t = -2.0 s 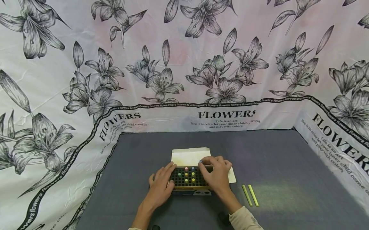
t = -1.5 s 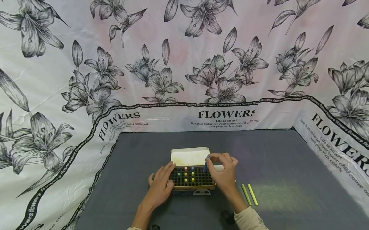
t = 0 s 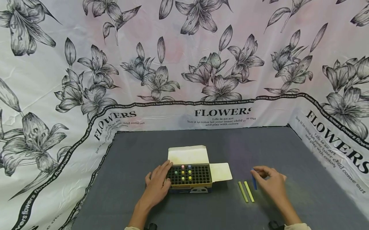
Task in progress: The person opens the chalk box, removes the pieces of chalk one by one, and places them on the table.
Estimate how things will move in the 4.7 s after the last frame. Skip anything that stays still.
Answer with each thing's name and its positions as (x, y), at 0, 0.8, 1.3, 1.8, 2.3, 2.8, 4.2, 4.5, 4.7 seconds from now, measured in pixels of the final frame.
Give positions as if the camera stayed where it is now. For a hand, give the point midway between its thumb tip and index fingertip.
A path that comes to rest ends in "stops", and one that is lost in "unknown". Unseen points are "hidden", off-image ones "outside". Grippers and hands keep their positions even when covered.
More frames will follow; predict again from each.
dark blue chalk: (254, 180) (254, 193) stops
right hand: (253, 170) (252, 181) (252, 182) (250, 168) (230, 164) (203, 172) (192, 176) (192, 175) (193, 174)

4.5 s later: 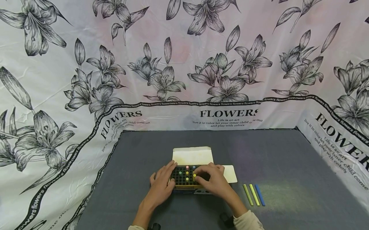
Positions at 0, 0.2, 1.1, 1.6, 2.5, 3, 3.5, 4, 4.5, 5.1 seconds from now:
bright yellow chalk: (194, 176) (195, 176) (218, 170) (244, 173) (269, 188) (266, 194) stops
right hand: (197, 176) (198, 175) (223, 163) (247, 165) (268, 178) (263, 184) (262, 185) (260, 178) (244, 168) (213, 169)

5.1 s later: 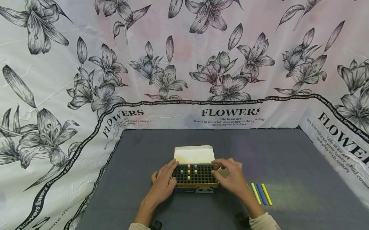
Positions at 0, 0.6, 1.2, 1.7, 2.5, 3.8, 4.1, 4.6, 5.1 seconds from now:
pale yellow chalk: (195, 171) (195, 171) (195, 171) (196, 171) (198, 168) (237, 169) (250, 172) (269, 180) (272, 190)
right hand: (215, 167) (198, 171) (198, 171) (198, 171) (201, 164) (239, 162) (252, 164) (269, 171) (269, 179)

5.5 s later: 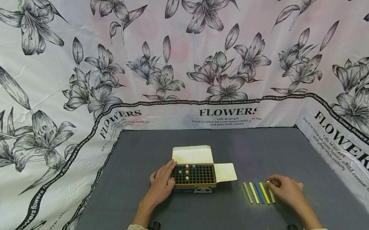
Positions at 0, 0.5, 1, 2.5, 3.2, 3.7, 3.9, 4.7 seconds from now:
right hand: (267, 181) (266, 182) (266, 182) (212, 166) (198, 168) (196, 167) (196, 166) (196, 164)

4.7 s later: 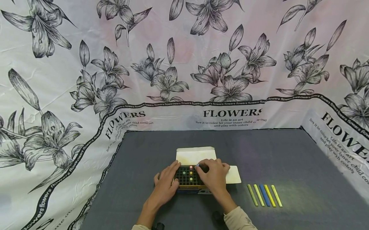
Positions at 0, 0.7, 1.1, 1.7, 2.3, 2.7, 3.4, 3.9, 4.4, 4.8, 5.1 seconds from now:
light blue chalk: (198, 165) (200, 162) (205, 160) (226, 163) (255, 168) (273, 177) (282, 192) stops
right hand: (200, 165) (201, 162) (209, 158) (230, 158) (258, 162) (274, 168) (279, 181) (278, 183) (279, 183) (268, 168) (249, 166)

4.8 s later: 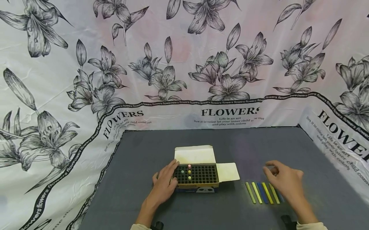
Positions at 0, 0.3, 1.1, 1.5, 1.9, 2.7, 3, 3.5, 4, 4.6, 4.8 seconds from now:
pale yellow chalk: (189, 178) (189, 178) (189, 178) (189, 178) (189, 178) (189, 175) (191, 173) (200, 170) (219, 168) (250, 166) (261, 170)
right hand: (265, 166) (246, 164) (199, 174) (193, 176) (192, 177) (192, 173) (193, 168) (204, 163) (223, 161) (253, 159) (263, 161)

